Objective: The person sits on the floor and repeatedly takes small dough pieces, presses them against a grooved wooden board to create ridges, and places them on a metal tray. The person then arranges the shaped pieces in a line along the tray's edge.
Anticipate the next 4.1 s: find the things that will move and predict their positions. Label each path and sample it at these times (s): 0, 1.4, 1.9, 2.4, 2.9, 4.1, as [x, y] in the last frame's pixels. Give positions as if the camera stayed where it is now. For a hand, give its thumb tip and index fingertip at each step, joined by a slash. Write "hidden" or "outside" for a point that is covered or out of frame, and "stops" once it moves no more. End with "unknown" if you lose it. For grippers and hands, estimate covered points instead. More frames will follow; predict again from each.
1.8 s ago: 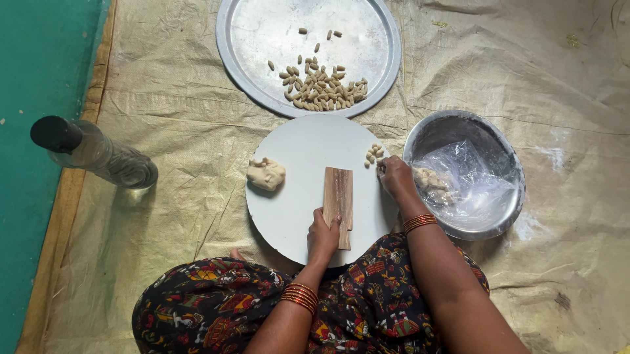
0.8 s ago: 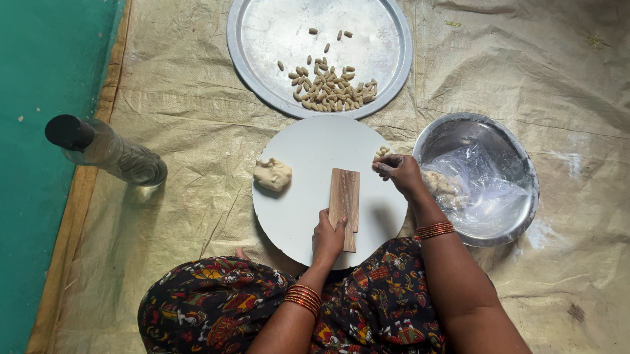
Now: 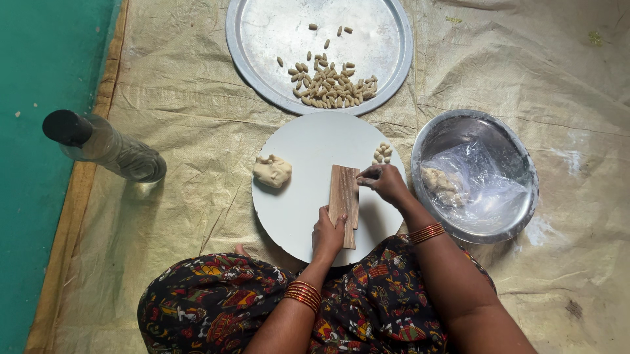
small dough piece: [357, 179] [346, 187] [346, 177] [346, 175] [346, 171] hidden
right hand: [360, 182]/[361, 176] [344, 187]/[360, 185] [344, 171]/[358, 175] [348, 177]/[353, 174] [348, 176]/[347, 166] [397, 162]/[392, 150]

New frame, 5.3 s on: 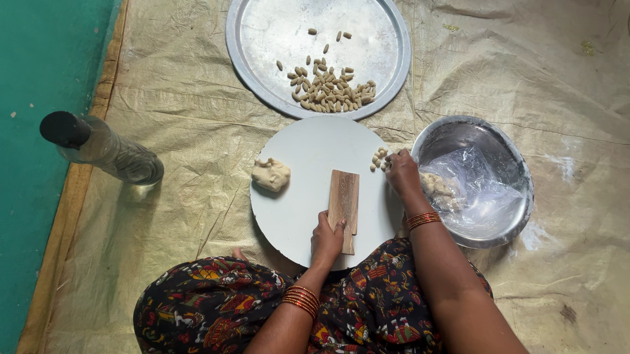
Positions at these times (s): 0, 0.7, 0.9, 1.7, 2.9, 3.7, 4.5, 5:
small dough piece: [388, 160] [385, 162] [376, 171] [382, 175] [370, 165] [357, 179] [344, 191] [344, 182]
right hand: [390, 168]/[390, 160] [383, 169]/[382, 163] [379, 180]/[374, 168] [383, 181]/[378, 171] [367, 166]/[368, 161] [356, 180]/[357, 176] [343, 196]/[355, 190] [343, 180]/[359, 179]

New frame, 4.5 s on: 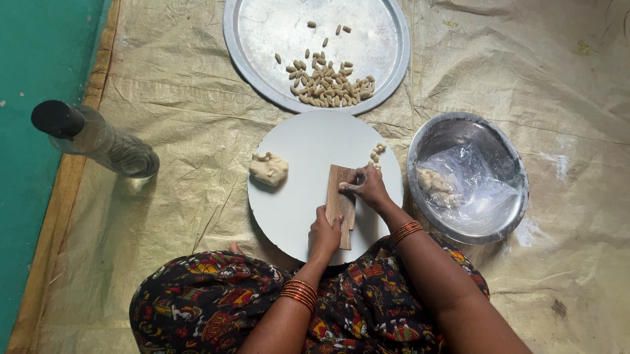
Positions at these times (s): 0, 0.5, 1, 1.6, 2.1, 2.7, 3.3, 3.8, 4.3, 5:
round metal tray: [317, 38] [317, 38] [317, 38] [317, 38] [317, 38] [317, 38] [323, 43] [328, 39] [322, 52] [320, 54]
small dough piece: [343, 186] [343, 175] [347, 173] [348, 168] [388, 76] [385, 43] stops
left hand: [340, 215]/[325, 209] [340, 215]/[325, 208] [340, 218]/[325, 211] [340, 216]/[324, 209] [343, 225]/[326, 211] [326, 186]/[325, 172] stops
right hand: [341, 191]/[353, 187] [341, 176]/[357, 175] [349, 165]/[352, 171] [348, 172]/[353, 167] [383, 85]/[384, 79] [393, 115]/[393, 114] [381, 104]/[376, 109] [389, 94]/[389, 93] [369, 120]/[369, 119] [356, 119]/[353, 113]

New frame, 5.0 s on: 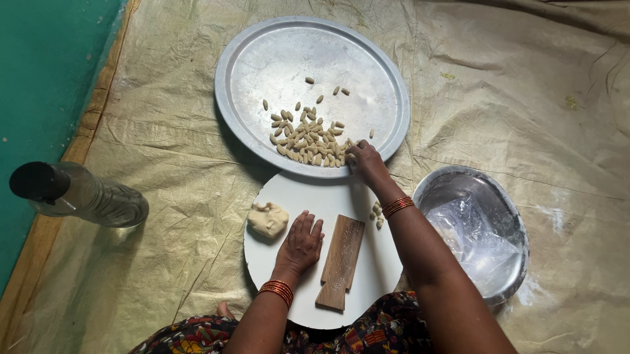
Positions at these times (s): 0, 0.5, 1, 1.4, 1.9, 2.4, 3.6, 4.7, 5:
ridged dough piece: [349, 149] [362, 126] [368, 123] [373, 120] [379, 117] stops
ridged dough piece: hidden hidden [366, 139] [372, 135] [382, 124] stops
right hand: [349, 162]/[347, 155] [361, 128]/[362, 124] [369, 144]/[365, 134] [374, 146]/[370, 135] [377, 145]/[363, 136] [356, 153]/[347, 145] [352, 153]/[336, 140] [339, 148]/[336, 135] [342, 146]/[341, 134]

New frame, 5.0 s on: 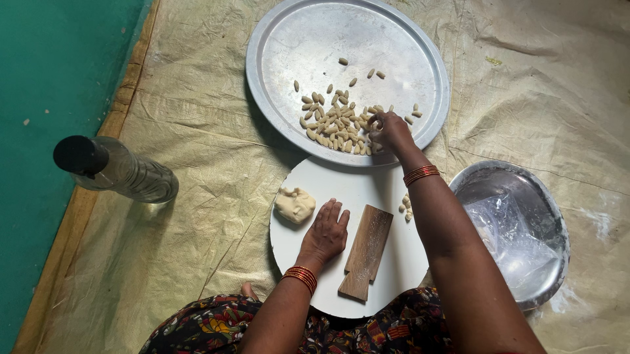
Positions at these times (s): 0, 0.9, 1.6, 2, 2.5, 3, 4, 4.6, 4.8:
grooved wooden board: [367, 251] [367, 251] [367, 251] [367, 251] [367, 251] [367, 251] [367, 251] [358, 234] [359, 232]
small dough piece: hidden hidden hidden hidden hidden hidden [413, 216] [398, 199] [397, 204]
ridged dough piece: [375, 124] [412, 130] stops
left hand: [342, 226]/[344, 210] [342, 226]/[344, 210] [343, 226]/[345, 210] [343, 225]/[345, 210] [343, 226]/[345, 209] [343, 224]/[346, 209] [357, 251]/[349, 235] [346, 297]/[347, 277] [349, 288]/[366, 273]
right hand: [372, 135]/[371, 122] [368, 133]/[370, 116] [364, 149]/[363, 140] [380, 121]/[379, 118] [367, 139]/[364, 129] [380, 120]/[379, 114] [405, 231]/[403, 224] [399, 205]/[399, 197] [394, 204]/[402, 201]

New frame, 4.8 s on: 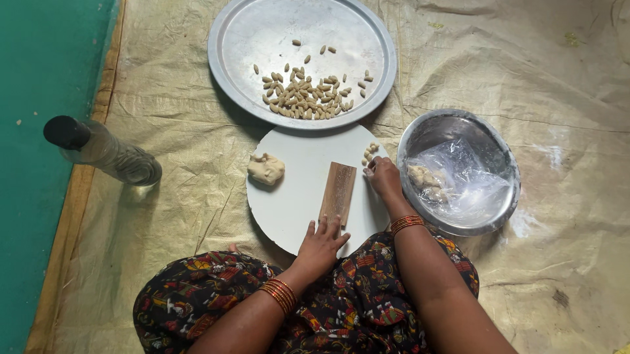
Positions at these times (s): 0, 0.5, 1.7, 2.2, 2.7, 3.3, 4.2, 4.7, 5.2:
small dough piece: [368, 170] [370, 165] [357, 173] [355, 174] [350, 181] [340, 191] [342, 189] [344, 181] [342, 179]
left hand: [332, 248]/[347, 233] [330, 239]/[333, 233] [323, 231]/[331, 198] [333, 239]/[324, 198] [346, 233]/[315, 193] [341, 233]/[315, 194] stops
right hand: [365, 171]/[372, 167] [368, 167]/[367, 164] [355, 173]/[355, 169] [353, 174]/[355, 170] [349, 177]/[351, 172] [340, 192]/[346, 190] [340, 186]/[352, 182] [347, 172]/[351, 173] [342, 181]/[346, 177]

